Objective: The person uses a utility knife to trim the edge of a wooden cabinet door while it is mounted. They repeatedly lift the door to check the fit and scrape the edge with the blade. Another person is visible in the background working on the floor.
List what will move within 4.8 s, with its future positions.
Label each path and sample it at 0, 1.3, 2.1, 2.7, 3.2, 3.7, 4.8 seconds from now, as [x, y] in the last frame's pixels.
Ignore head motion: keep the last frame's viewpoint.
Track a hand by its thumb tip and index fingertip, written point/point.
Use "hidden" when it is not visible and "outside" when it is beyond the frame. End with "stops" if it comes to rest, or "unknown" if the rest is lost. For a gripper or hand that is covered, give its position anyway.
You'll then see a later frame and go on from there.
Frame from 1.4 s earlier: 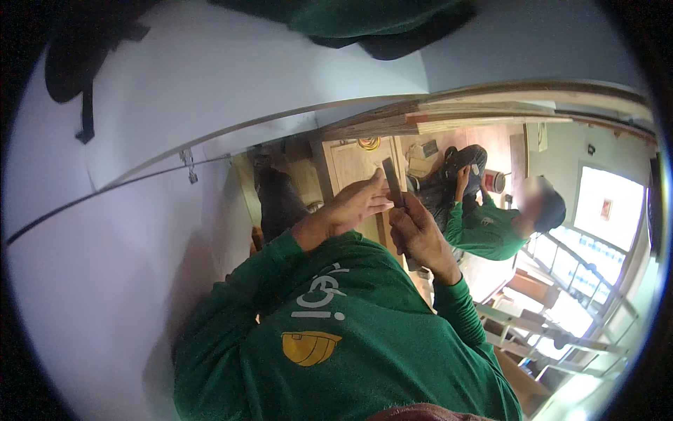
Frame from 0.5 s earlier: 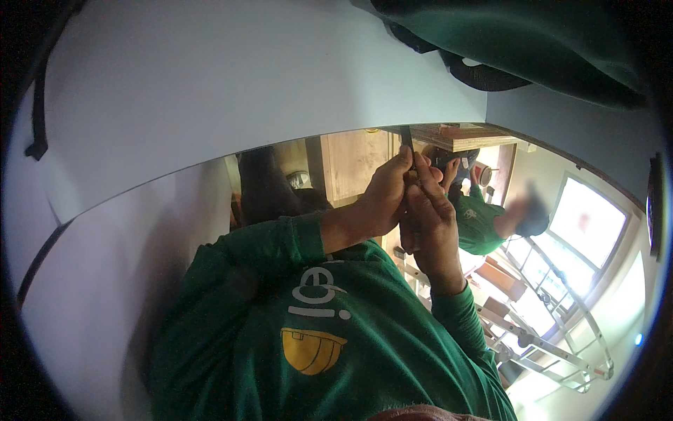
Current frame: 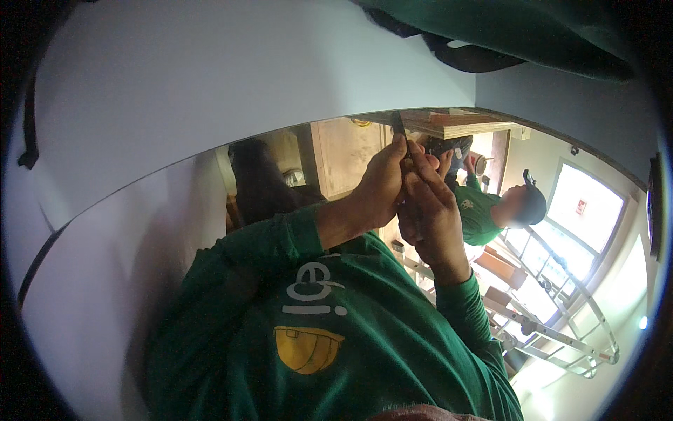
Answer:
wooden-handled chisel: [406, 162] [400, 143] [400, 152] [403, 151] [399, 150] [394, 142] [410, 168]
left hand: [395, 133]/[423, 151] [392, 120]/[416, 142] [387, 126]/[416, 144] [390, 126]/[419, 146] [386, 125]/[415, 143] [382, 116]/[413, 133] [397, 136]/[423, 154]
right hand: [414, 180]/[408, 154] [407, 159]/[399, 137] [409, 172]/[405, 147] [413, 163]/[403, 145] [404, 168]/[400, 145] [401, 161]/[394, 137] [420, 188]/[412, 163]

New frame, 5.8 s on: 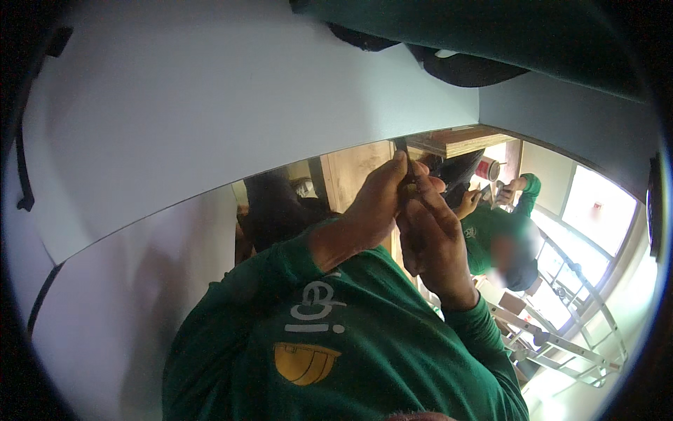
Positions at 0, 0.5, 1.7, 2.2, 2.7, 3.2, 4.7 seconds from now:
wooden-handled chisel: [410, 186] [407, 184] [407, 171] [378, 168] [386, 162] [397, 173] [391, 179]
left hand: [394, 151]/[429, 174] [395, 153]/[425, 171] [393, 135]/[424, 154] [373, 135]/[400, 157] [373, 128]/[405, 150] [384, 138]/[413, 158] [383, 149]/[413, 167]
right hand: [406, 214]/[404, 191] [414, 208]/[410, 179] [413, 191]/[407, 162] [375, 181]/[367, 156] [389, 188]/[386, 157] [401, 192]/[400, 162] [400, 203]/[395, 173]

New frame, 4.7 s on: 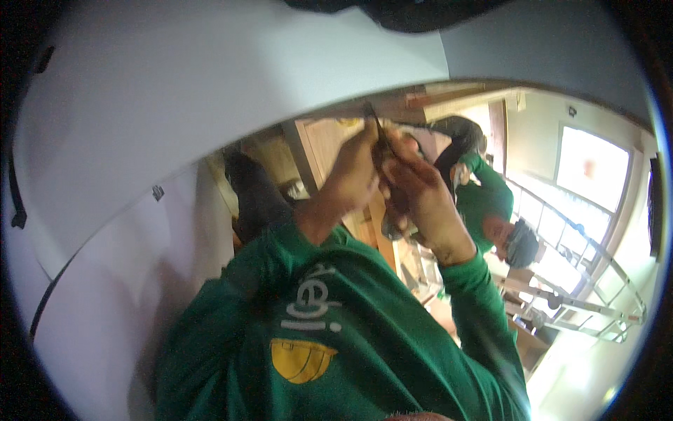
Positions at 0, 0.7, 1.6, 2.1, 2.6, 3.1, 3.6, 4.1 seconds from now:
wooden-handled chisel: [382, 147] [380, 144] [378, 153] [388, 150] [384, 155] [399, 162] [392, 136] [398, 134]
left hand: [369, 121]/[402, 135] [364, 116]/[391, 127] [364, 121]/[396, 133] [377, 134]/[409, 150] [375, 135]/[409, 156] [383, 139]/[428, 155] [379, 122]/[415, 131] [384, 119]/[415, 121]
right hand: [394, 166]/[385, 140] [395, 160]/[385, 142] [383, 182]/[387, 144] [395, 179]/[394, 139] [394, 181]/[388, 133] [411, 196]/[409, 151] [404, 178]/[403, 139] [415, 161]/[405, 133]

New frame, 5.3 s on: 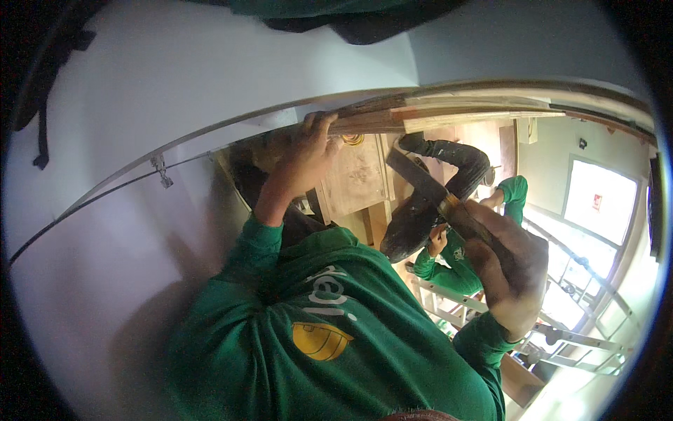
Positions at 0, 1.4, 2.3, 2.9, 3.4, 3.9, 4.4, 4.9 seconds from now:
wooden-handled chisel: [447, 203] [421, 248] [467, 219] [458, 238] [446, 250] [420, 234] [437, 216] [445, 206]
left hand: [340, 139]/[333, 120] [324, 125]/[320, 106] [444, 238]/[445, 226] [452, 244]/[470, 236] [433, 259]/[462, 252] [427, 236]/[454, 239] [450, 192]/[471, 191] [456, 157]/[463, 149]
right hand: [473, 245]/[476, 208] [431, 268]/[431, 249] [475, 256]/[479, 226] [454, 264]/[461, 230] [436, 254]/[440, 229] [427, 239]/[434, 216] [438, 231]/[442, 209] [439, 221]/[445, 210]

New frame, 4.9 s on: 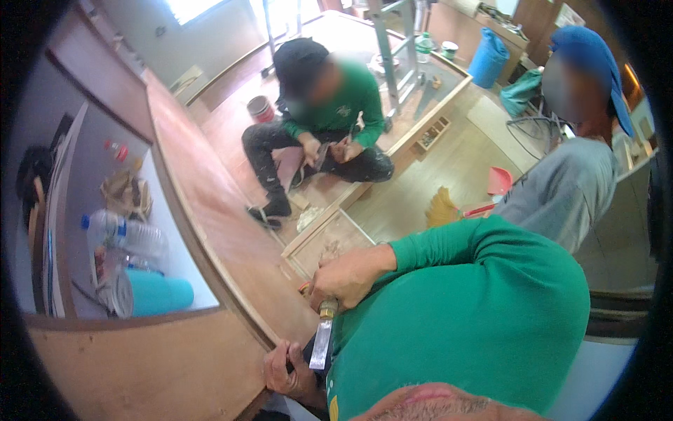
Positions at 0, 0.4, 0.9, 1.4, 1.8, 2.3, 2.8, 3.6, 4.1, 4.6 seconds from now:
wooden-handled chisel: [327, 314] [337, 322] [340, 339] [349, 345] [358, 353] [388, 334] [396, 293] [358, 310] [358, 292] [354, 292]
left hand: [293, 345]/[284, 344] [289, 349]/[273, 344] [289, 340]/[276, 338] [289, 341]/[280, 339] [289, 340]/[279, 338] [337, 323]/[332, 326] [327, 325]/[318, 326] [338, 308]/[324, 313] [339, 302]/[343, 289] [338, 301]/[345, 292]
right hand: [341, 310]/[330, 307] [351, 319]/[342, 315] [352, 337]/[343, 333] [364, 343]/[354, 338] [370, 351]/[362, 346] [395, 337]/[382, 338] [400, 315]/[395, 308] [366, 314]/[367, 307] [365, 292]/[362, 288] [364, 294]/[366, 285]

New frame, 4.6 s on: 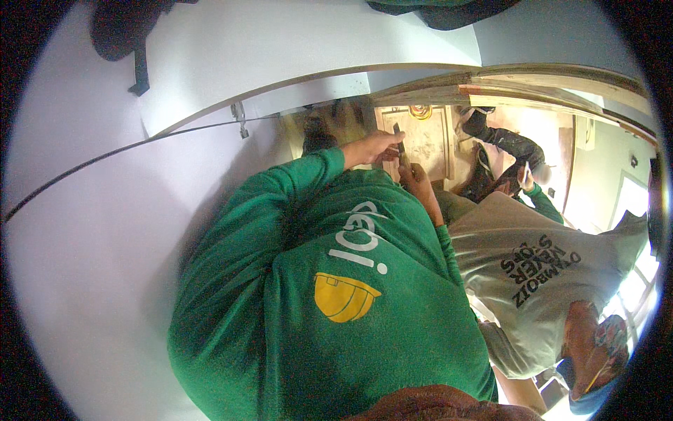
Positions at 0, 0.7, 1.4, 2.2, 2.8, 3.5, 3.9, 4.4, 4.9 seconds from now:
wooden-handled chisel: [402, 155] [445, 130] [435, 129] [432, 128] [434, 126] [437, 123] [428, 125] stops
left hand: [402, 133]/[402, 144] [439, 115]/[462, 130] [442, 117]/[451, 127] [436, 109]/[451, 117] [438, 111]/[452, 118] [438, 109]/[458, 111] [440, 104]/[460, 106] [432, 107]/[449, 110] [430, 109]/[446, 112]
right hand: [401, 167]/[401, 170] [451, 154]/[458, 124] [442, 152]/[439, 120] [449, 150]/[436, 120] [448, 148]/[435, 120] [446, 140]/[436, 120] [443, 138]/[435, 121] [431, 128]/[424, 118] [428, 127]/[428, 120]

